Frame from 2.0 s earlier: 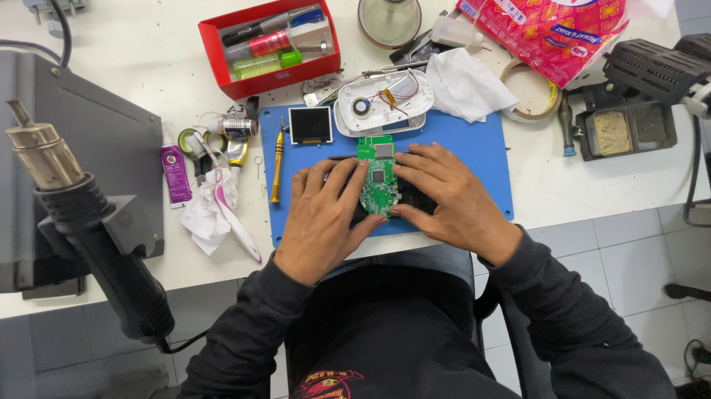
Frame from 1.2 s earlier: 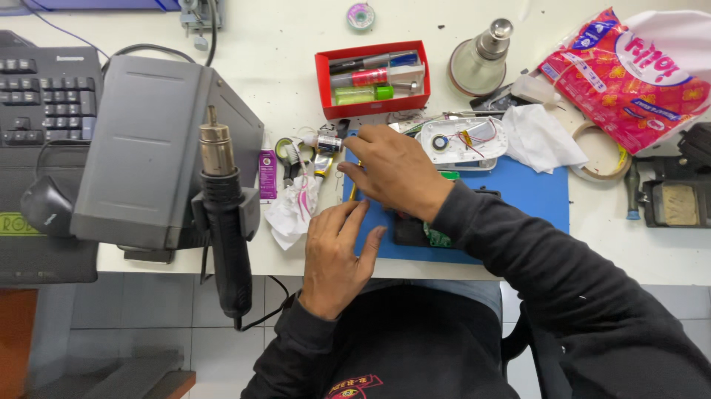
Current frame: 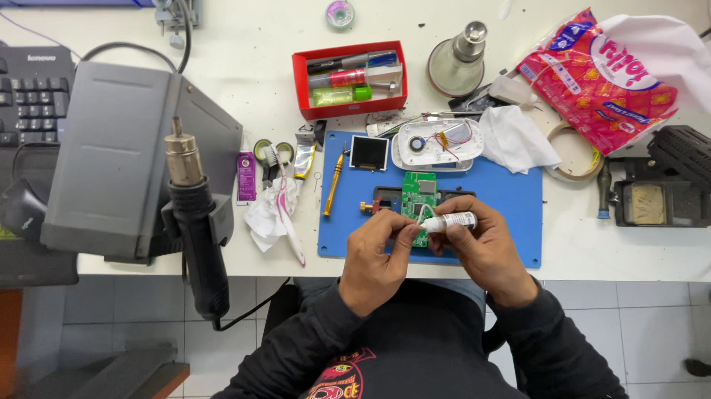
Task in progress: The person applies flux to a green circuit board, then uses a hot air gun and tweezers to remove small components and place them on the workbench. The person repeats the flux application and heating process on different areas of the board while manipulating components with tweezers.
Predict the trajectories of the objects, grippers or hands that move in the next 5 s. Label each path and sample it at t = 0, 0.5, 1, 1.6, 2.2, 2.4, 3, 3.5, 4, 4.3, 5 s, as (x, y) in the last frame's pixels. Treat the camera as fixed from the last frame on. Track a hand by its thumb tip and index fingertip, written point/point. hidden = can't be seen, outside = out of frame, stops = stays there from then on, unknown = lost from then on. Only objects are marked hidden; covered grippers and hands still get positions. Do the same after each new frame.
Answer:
small white flux bottle: (451, 222) (462, 204) (483, 194) (471, 186) (459, 192) (452, 198) (441, 198) stops
left hand: (416, 224)/(417, 229) (428, 207)/(421, 222) (413, 187)/(408, 209) (379, 176)/(379, 160) (381, 196)/(379, 181) (379, 198)/(377, 183) (385, 201)/(382, 185) (392, 202)/(391, 187) stops
right hand: (448, 226)/(438, 211) (467, 199)/(454, 197) (493, 187)/(475, 187) (470, 188)/(469, 177) (453, 197)/(456, 183) (443, 203)/(449, 190) (431, 202)/(437, 190) stops

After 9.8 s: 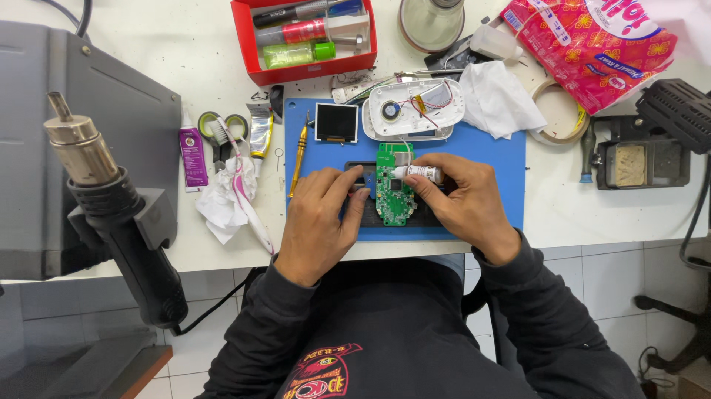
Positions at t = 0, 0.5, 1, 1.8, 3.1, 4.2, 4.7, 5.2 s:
small white flux bottle: (418, 173) (411, 182) (409, 182) (412, 182) (481, 147) stops
left hand: (364, 188)/(363, 171) (360, 188)/(363, 171) (360, 187)/(363, 171) (362, 187)/(363, 170) (445, 208)/(450, 177) (369, 235)/(379, 212) (326, 208)/(334, 186) (316, 209)/(321, 187)
right hand: (407, 173)/(411, 161) (400, 187)/(403, 172) (400, 187)/(403, 172) (402, 187)/(406, 173) (469, 153)/(485, 133) (388, 241)/(387, 204) (343, 162)/(342, 153) (340, 145)/(331, 112)

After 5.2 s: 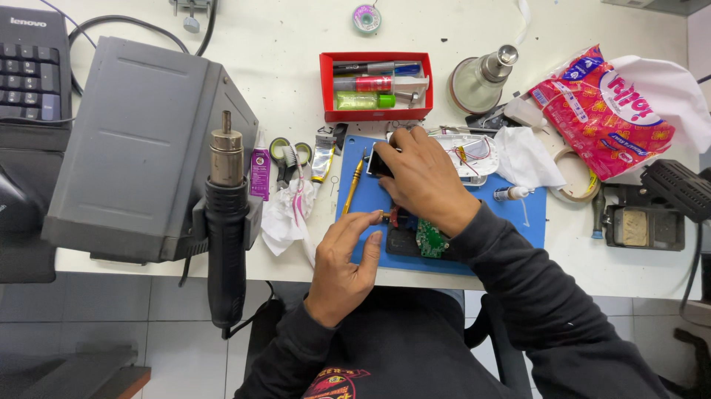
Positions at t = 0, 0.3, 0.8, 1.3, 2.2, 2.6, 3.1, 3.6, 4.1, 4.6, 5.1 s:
small LCD screen: (381, 162) (379, 168) (449, 152) (452, 153) stops
green metal tweezers: (417, 136) (417, 136) (417, 136) (417, 136) (371, 162) (369, 165) (366, 165) (261, 254) (291, 233) (333, 208) (561, 205)
black hot air gun: (227, 227) (227, 227) (227, 227) (227, 227) (227, 227) (227, 227) (227, 227) (227, 227) (230, 235) (246, 241) (274, 294)
left hand: (377, 232)/(382, 213) (375, 237)/(379, 217) (389, 236)/(394, 217) (392, 238)/(397, 215) (382, 229)/(385, 206) (376, 229)/(377, 207) (271, 262)/(300, 223) (224, 279)/(257, 294) (223, 278)/(247, 281) (232, 286)/(253, 271) outside/(181, 340)
right hand: (385, 181)/(383, 151) (377, 186)/(372, 143) (446, 169)/(437, 127) (432, 159)/(429, 135) (390, 155)/(378, 161) (382, 160)/(366, 160) (375, 173)/(360, 162) (270, 263)/(241, 260) (281, 251)/(261, 238) (325, 229)/(312, 211) (566, 212)/(551, 201)

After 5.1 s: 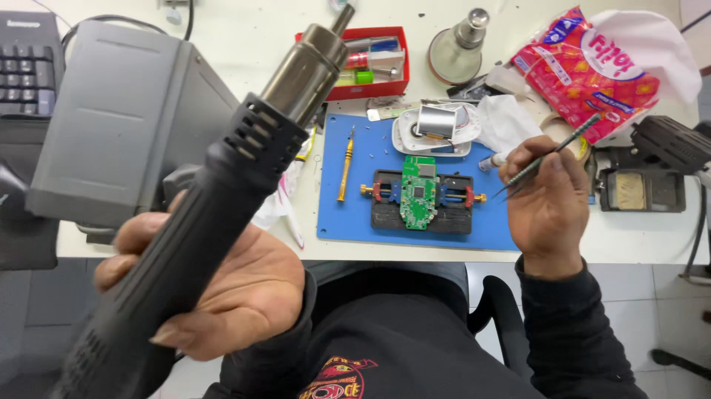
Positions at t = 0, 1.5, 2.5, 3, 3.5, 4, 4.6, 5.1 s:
green metal tweezers: (547, 156) (497, 178) (483, 186) (485, 185) stops
black hot air gun: (211, 211) (401, 147) (376, 121) (386, 127) (397, 126) (404, 122) stops
left hand: (164, 336)/(132, 265) (440, 167)/(417, 114) (420, 119)/(397, 84) (431, 127)/(421, 131) (440, 124)/(429, 129) (448, 122)/(440, 125) stops
right hand: (549, 159)/(533, 150) (462, 181)/(469, 171) (446, 184)/(452, 173) (448, 184)/(453, 173) stops

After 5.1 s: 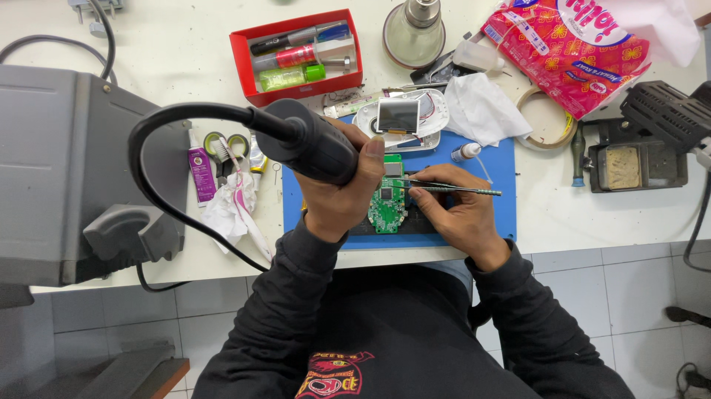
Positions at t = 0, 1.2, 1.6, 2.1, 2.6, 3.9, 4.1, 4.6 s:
green metal tweezers: (449, 187) (445, 189) (445, 193) (446, 196) (450, 189) (434, 185) stops

